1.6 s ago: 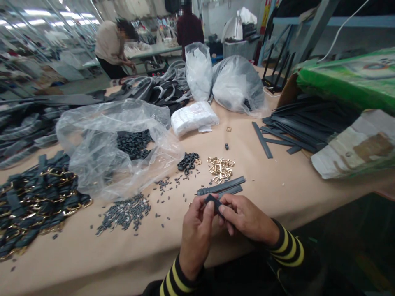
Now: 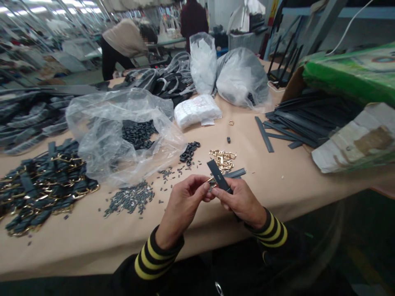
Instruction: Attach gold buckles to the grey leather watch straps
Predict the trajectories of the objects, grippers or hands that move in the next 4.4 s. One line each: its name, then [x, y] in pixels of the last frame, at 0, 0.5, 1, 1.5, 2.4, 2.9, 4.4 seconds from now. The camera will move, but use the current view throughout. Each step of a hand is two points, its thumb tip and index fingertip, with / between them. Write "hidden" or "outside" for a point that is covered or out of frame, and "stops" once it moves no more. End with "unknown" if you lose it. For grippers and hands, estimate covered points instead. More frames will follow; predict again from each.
grey leather strap: [227, 192] [226, 196] [221, 208] [223, 202] [226, 202] [227, 203] [217, 208]
gold buckle: [210, 181] [207, 189] [203, 195] [214, 203] [215, 203] [216, 201] [202, 205]
left hand: [212, 185]/[212, 183] [208, 193]/[212, 191] [202, 190]/[202, 194] [215, 195]/[213, 196] [216, 202]/[214, 202] [214, 203]/[214, 200] [209, 209]/[204, 210]
right hand: [212, 190]/[210, 193] [222, 187]/[218, 188] [224, 208]/[219, 208] [218, 206]/[213, 200] [220, 205]/[218, 205] [220, 201]/[222, 198] [214, 207]/[215, 213]

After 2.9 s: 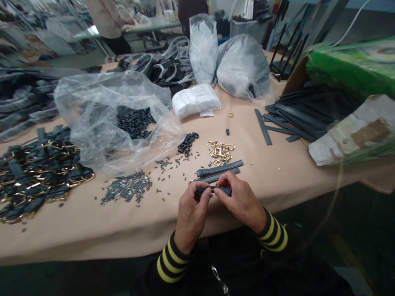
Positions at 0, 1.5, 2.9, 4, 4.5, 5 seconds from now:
grey leather strap: [223, 191] [214, 195] [209, 179] [218, 192] [221, 188] [230, 200]
gold buckle: [213, 189] [199, 193] hidden hidden hidden hidden
small grey keeper loop: [227, 132] [227, 132] [212, 180] [213, 195] [220, 187] [225, 201]
left hand: [211, 191]/[211, 188] [206, 197]/[201, 197] [203, 181]/[202, 188] [208, 190]/[214, 189] [211, 196]/[213, 191] [214, 199]/[217, 203]
right hand: [217, 189]/[219, 186] [212, 194]/[212, 200] [217, 176]/[208, 179] [212, 195]/[209, 195] [226, 190]/[218, 185] [231, 204]/[235, 209]

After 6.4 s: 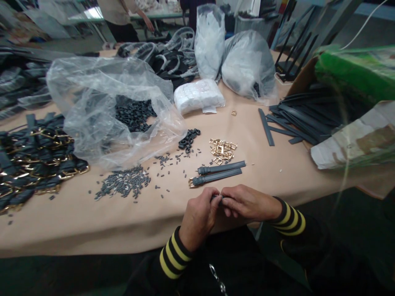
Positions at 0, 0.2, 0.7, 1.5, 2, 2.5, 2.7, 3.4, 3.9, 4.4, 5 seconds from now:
grey leather strap: [222, 197] [225, 197] [228, 193] [228, 178] stops
grey leather strap: [266, 127] [266, 127] [266, 127] [266, 127] [231, 144] [206, 197] [226, 216] [222, 219] [217, 207] [216, 207] [224, 191]
gold buckle: hidden hidden [204, 194] hidden hidden [201, 179] stops
small grey keeper loop: [222, 198] [221, 198] [220, 194] [214, 183] [211, 177] stops
left hand: [218, 198]/[220, 199] [216, 194]/[216, 194] [215, 193]/[216, 197] [212, 183]/[213, 180] [203, 176]/[202, 173] [185, 179]/[192, 184] [203, 186]/[209, 192] [215, 197]/[215, 206] [200, 201]/[202, 189] [198, 198]/[207, 200] [186, 150]/[188, 154]
right hand: [223, 202]/[229, 212] [223, 198]/[230, 204] [224, 199]/[229, 204] [237, 153]/[238, 153] [241, 156]/[241, 161] [223, 211]/[226, 217] [211, 204]/[212, 206] [206, 210]/[204, 209] [204, 200]/[204, 202] [205, 203]/[205, 206] [212, 184]/[214, 190]

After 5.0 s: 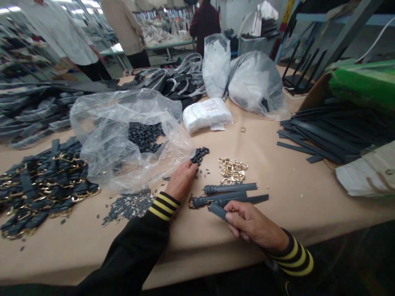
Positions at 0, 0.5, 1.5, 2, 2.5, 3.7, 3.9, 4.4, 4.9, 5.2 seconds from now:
grey leather strap: [239, 226] [241, 234] [240, 240] [234, 240] [232, 242] [270, 207] [268, 207] [269, 211] stops
small grey keeper loop: hidden [206, 206] [226, 225] [221, 219] hidden hidden hidden hidden hidden hidden
left hand: [195, 172]/[198, 175] [205, 205]/[205, 209] [224, 224]/[222, 218] [223, 220]/[223, 216] [219, 223]/[222, 233] [225, 176]/[225, 178] stops
right hand: [225, 216]/[227, 222] [227, 218]/[228, 225] [233, 225]/[232, 235] [228, 221]/[225, 217] [221, 229]/[223, 234] [254, 189]/[251, 197] [251, 191]/[248, 196] [253, 194]/[249, 198] [249, 196]/[248, 197] [249, 195]/[249, 198]

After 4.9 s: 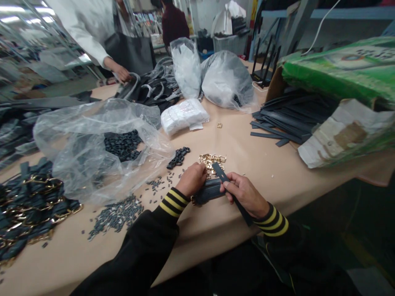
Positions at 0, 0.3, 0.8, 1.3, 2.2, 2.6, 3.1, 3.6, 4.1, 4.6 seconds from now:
grey leather strap: [233, 194] [234, 194] [233, 193] [219, 200] [214, 213] [214, 209] [215, 206] [215, 210] [213, 211] [215, 219]
gold buckle: hidden hidden [210, 173] [202, 193] [204, 211] [203, 214] [202, 212] [206, 209] [203, 213] [198, 222]
left hand: [206, 173]/[206, 175] [206, 172]/[207, 174] [208, 179]/[214, 178] [200, 195]/[203, 195] [201, 207]/[203, 207] [204, 207]/[203, 201] [199, 206]/[202, 205] [203, 206]/[203, 205] [198, 217]/[206, 210] [206, 225]/[203, 225]
right hand: [223, 184]/[223, 185] [223, 183]/[224, 186] [220, 177]/[217, 178] [204, 201]/[205, 201] [207, 213]/[205, 210] [207, 211]/[204, 209] [207, 208]/[207, 211] [207, 212]/[208, 206] [207, 211]/[211, 209] [209, 223]/[209, 224]

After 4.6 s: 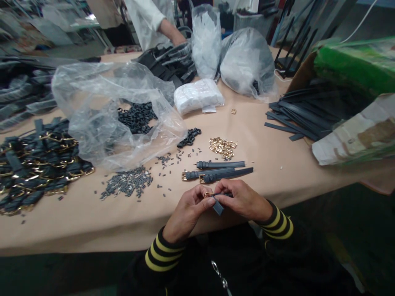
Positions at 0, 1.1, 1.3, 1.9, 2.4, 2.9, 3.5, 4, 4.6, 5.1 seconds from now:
grey leather strap: [223, 196] [205, 180] [203, 176] [215, 172] [219, 174] [218, 174] [218, 175] [223, 179] [229, 197] [227, 200]
gold buckle: [207, 196] [188, 185] hidden hidden hidden hidden hidden [204, 195] hidden hidden
small grey keeper loop: hidden hidden hidden [211, 181] [211, 186] [212, 187] [212, 190] [209, 194] [226, 197] [221, 200]
left hand: [214, 199]/[210, 199] [199, 180]/[199, 190] [196, 179]/[198, 187] [203, 183]/[205, 190] [206, 185]/[208, 193] [206, 186]/[210, 194] [206, 186]/[211, 188] [218, 198]/[212, 180] [210, 196]/[211, 202] [211, 198]/[211, 204]
right hand: [216, 199]/[216, 200] [186, 143]/[187, 145] [191, 144]/[191, 146] [213, 185]/[212, 186] [216, 188]/[215, 192] [218, 189]/[216, 193] [213, 194]/[215, 189] [211, 194]/[208, 193] [233, 203]/[236, 203] [223, 207]/[228, 204]

